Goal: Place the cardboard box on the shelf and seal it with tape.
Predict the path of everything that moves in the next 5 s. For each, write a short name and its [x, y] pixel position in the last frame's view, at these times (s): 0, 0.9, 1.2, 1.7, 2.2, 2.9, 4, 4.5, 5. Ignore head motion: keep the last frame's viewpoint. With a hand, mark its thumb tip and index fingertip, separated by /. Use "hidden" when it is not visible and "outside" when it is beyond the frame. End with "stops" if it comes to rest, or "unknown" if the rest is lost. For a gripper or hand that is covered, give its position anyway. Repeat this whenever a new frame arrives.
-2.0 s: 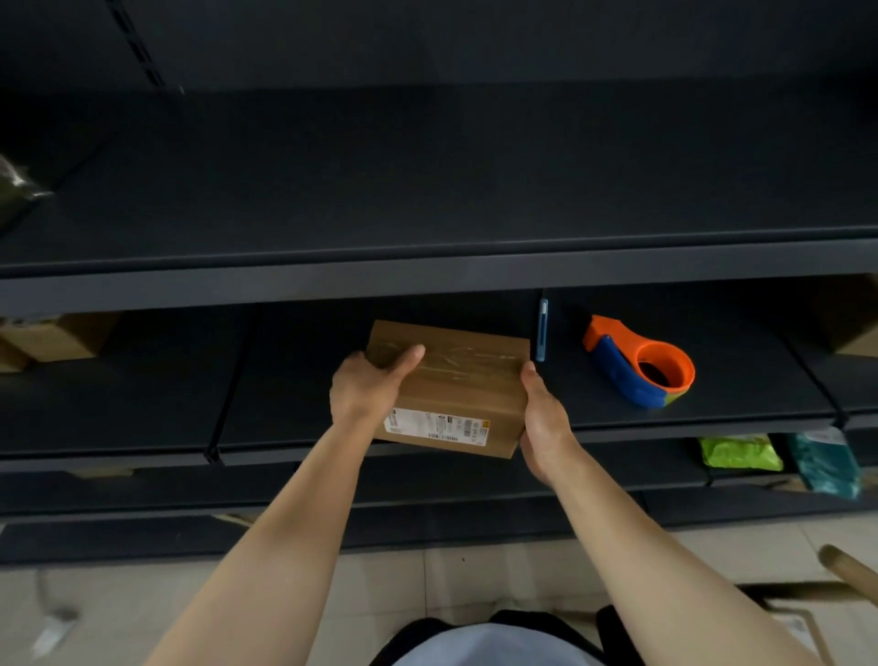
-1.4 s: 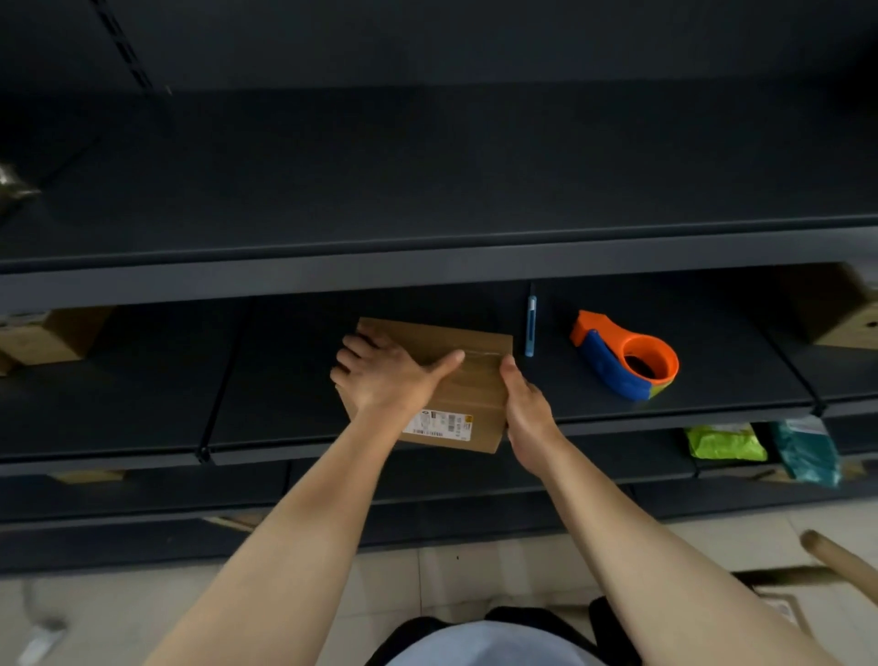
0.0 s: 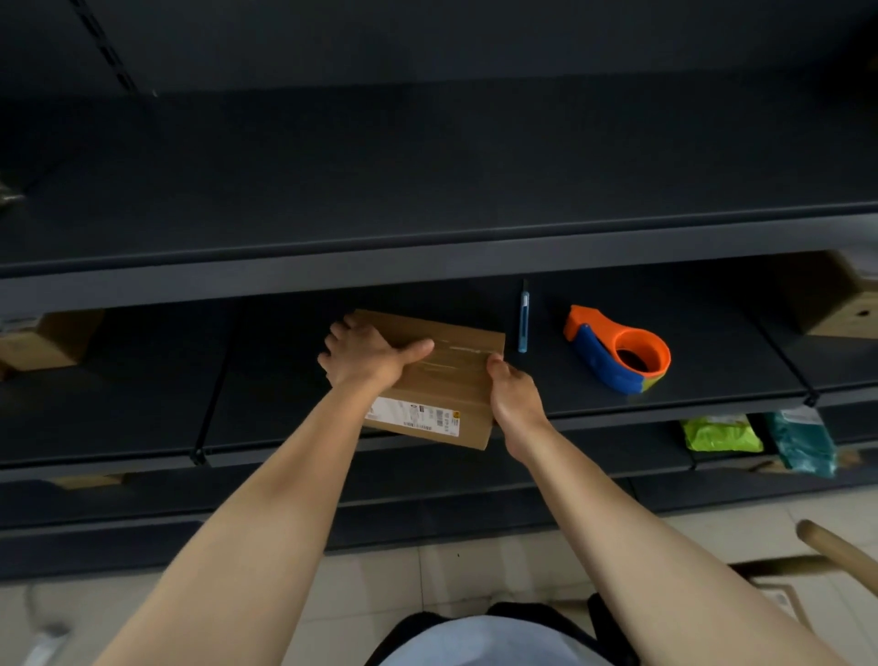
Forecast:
larger taped cardboard box with label: [425, 380] [426, 355] [409, 353] [418, 349] [520, 350] [452, 365] outside outside [87, 100]
left hand: [431, 341]/[345, 313] [418, 283]/[387, 299] [401, 288]/[371, 316] [395, 272]/[362, 270] [544, 316]/[505, 270] [458, 442]/[400, 369] outside outside [90, 167]/[54, 102]
right hand: [493, 350]/[481, 361] [434, 307]/[496, 317] [447, 316]/[474, 303] [445, 336]/[466, 281] [525, 347]/[564, 310] [469, 438]/[496, 368] outside outside/[20, 189] [137, 141]/[194, 104]

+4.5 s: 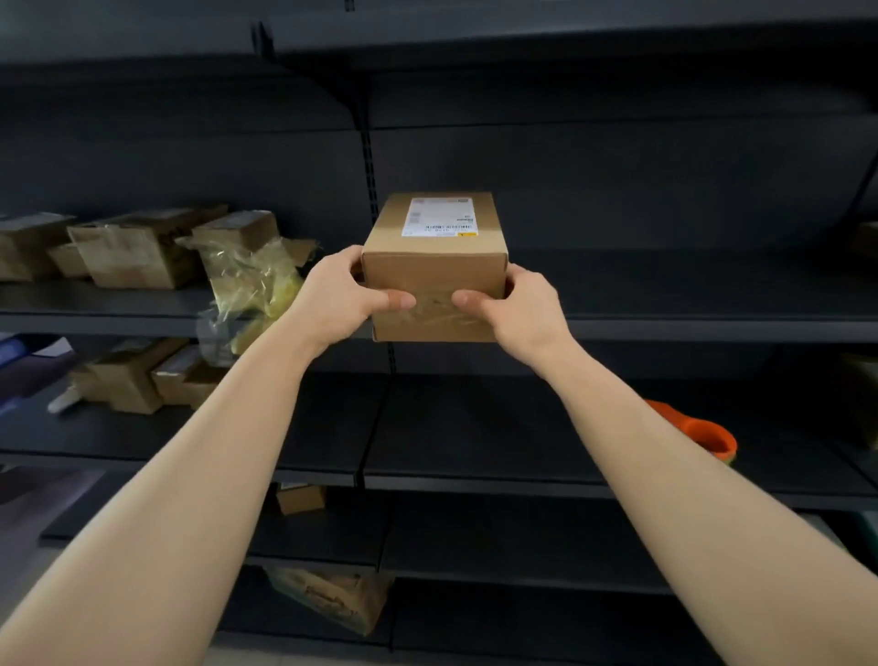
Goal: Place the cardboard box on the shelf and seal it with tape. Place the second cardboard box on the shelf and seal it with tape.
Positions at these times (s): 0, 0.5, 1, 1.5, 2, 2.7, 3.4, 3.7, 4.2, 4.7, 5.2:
small cardboard box with label: hidden hidden hidden hidden outside outside outside outside outside [718, 494] [539, 459]
left hand: [416, 302]/[396, 258] [419, 275]/[402, 251] [409, 268]/[369, 225] [591, 320]/[578, 272] outside outside outside outside outside [668, 474]/[642, 483] [496, 442]/[484, 447]
right hand: [454, 292]/[465, 272] [444, 266]/[458, 254] [441, 260]/[465, 242] [643, 314]/[676, 296] outside outside outside outside outside [786, 502]/[794, 503] [579, 435]/[583, 449]

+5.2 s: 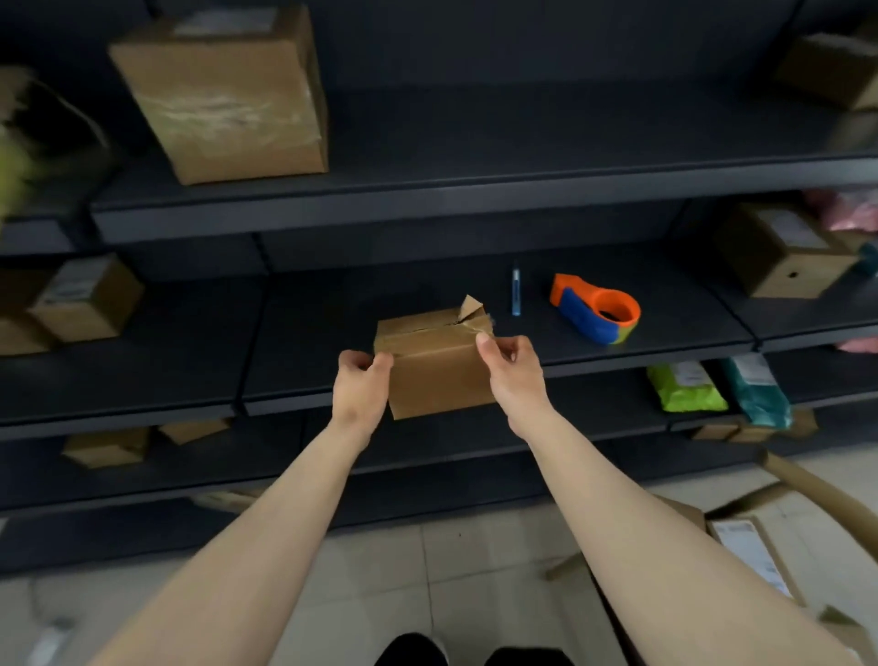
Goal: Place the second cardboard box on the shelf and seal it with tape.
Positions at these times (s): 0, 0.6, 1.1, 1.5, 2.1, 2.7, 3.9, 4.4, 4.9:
small cardboard box with label: [438, 363] [436, 341] [443, 336] [448, 337] stops
left hand: [386, 350]/[375, 356] [429, 358]/[397, 349] [446, 338]/[442, 365] [454, 337]/[383, 317] [427, 339]/[402, 346] [424, 336]/[413, 337] [412, 332]/[404, 325] [412, 327]/[401, 314] [412, 317]/[404, 318]
right hand: [482, 331]/[487, 343] [475, 301]/[473, 302] [447, 298]/[445, 289] [435, 336]/[439, 291] [460, 319]/[472, 280] [466, 302]/[474, 278] [469, 310]/[478, 282] stops

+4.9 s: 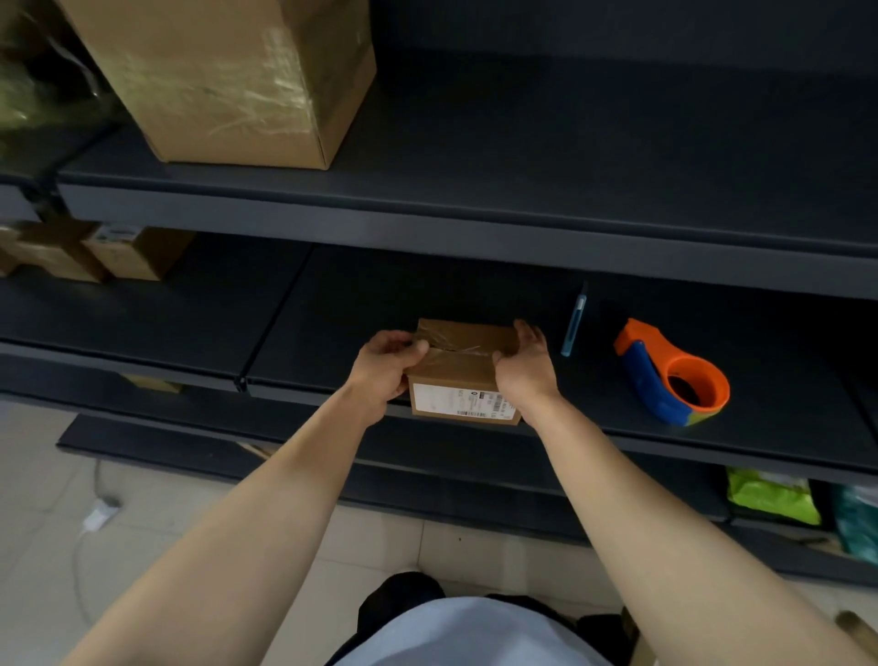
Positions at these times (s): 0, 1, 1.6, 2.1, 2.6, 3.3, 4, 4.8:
orange and blue tape dispenser: [671, 373] [671, 373] [671, 373] [671, 373] [675, 364] [610, 385] [604, 356] [590, 366]
left hand: [426, 343]/[419, 339] [418, 332]/[418, 333] [429, 339]/[418, 329] [428, 327]/[423, 330] [407, 312]/[410, 310] [520, 341]/[532, 346] [408, 314]/[409, 324] [411, 346]/[407, 356]
right hand: [501, 351]/[523, 314] [500, 349]/[521, 314] [499, 349]/[520, 312] [601, 347]/[622, 331] [676, 400]/[678, 398] [641, 414]/[636, 412] [597, 345]/[612, 349] [579, 348]/[598, 354]

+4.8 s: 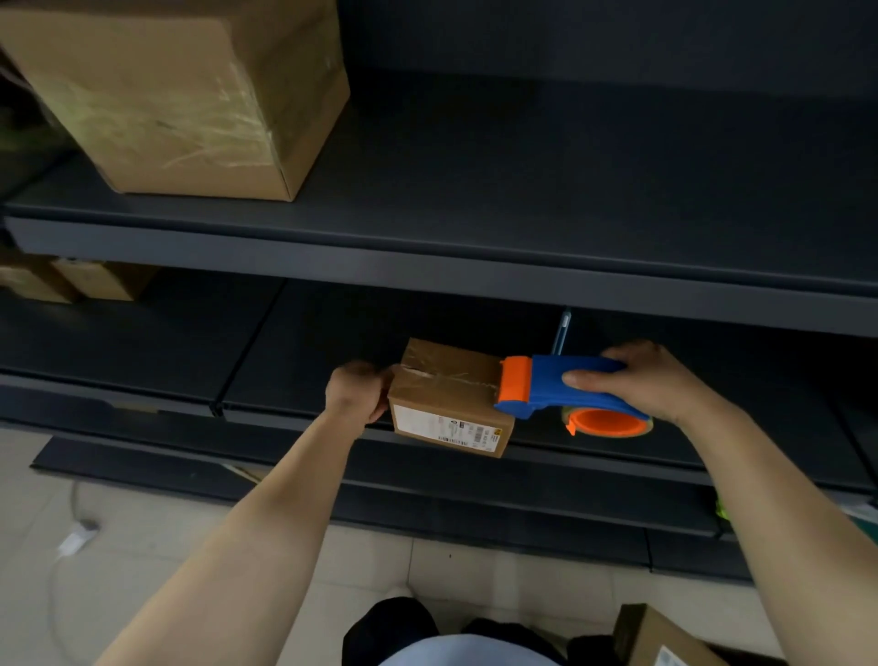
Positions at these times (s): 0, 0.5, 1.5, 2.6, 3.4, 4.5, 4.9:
small cardboard box with label: [451, 397] [454, 398] [463, 399] [461, 394] [471, 399] [471, 399] [466, 391]
orange and blue tape dispenser: [572, 391] [574, 392] [642, 398] [648, 404] [623, 421] [669, 408] [630, 406]
left hand: [392, 369]/[388, 379] [460, 359]/[421, 320] [463, 359]/[420, 318] [414, 353]/[415, 370] [475, 337]/[477, 334] [466, 341]/[455, 345] [456, 351]/[437, 357]
right hand: [560, 374]/[580, 378] [560, 378]/[583, 384] [558, 399]/[567, 384] [519, 368]/[529, 376] [631, 477]/[630, 456] [696, 406]/[680, 399] [631, 391]/[646, 396]

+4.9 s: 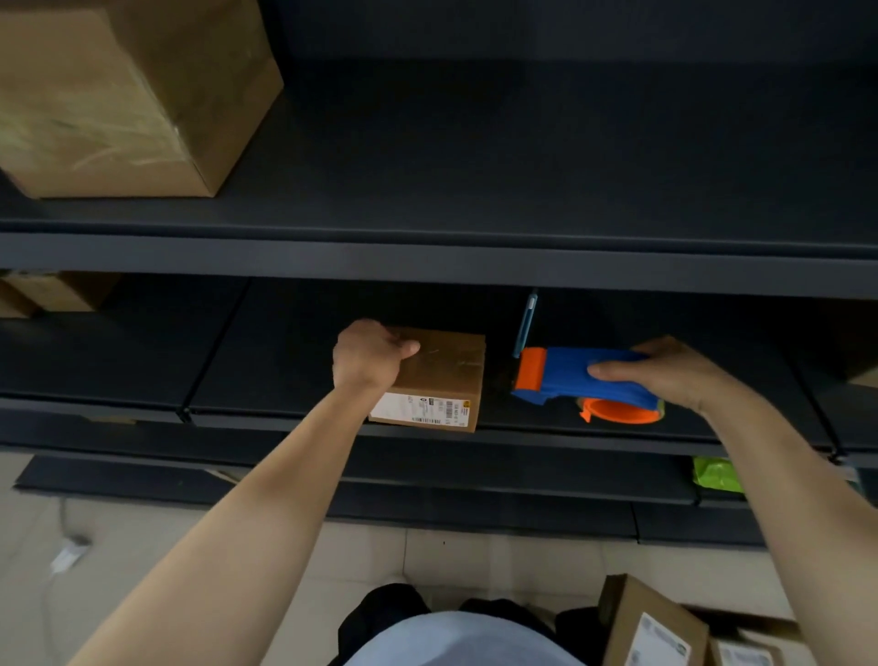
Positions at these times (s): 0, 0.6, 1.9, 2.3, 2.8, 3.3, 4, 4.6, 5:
small cardboard box with label: [427, 379] [424, 379] [386, 387] [385, 372] [387, 368] [354, 363] [361, 374] [364, 373] [351, 371]
orange and blue tape dispenser: [587, 382] [550, 389] [446, 363] [493, 373] [489, 403] [416, 357] [507, 401] [464, 399] [464, 404]
left hand: [415, 339]/[398, 347] [411, 351]/[354, 337] [384, 313]/[377, 340] [378, 302]/[365, 341] [375, 299]/[362, 332] [311, 312]/[310, 336] [340, 316]/[327, 342] [350, 327]/[330, 316] [416, 365]/[345, 327]
right hand: [586, 367]/[604, 371] [549, 377]/[569, 382] [443, 335]/[473, 361] [492, 342]/[516, 375] [483, 380]/[505, 404] [405, 330]/[443, 349] [502, 381]/[527, 409] [459, 376]/[490, 395] [461, 383]/[486, 406]

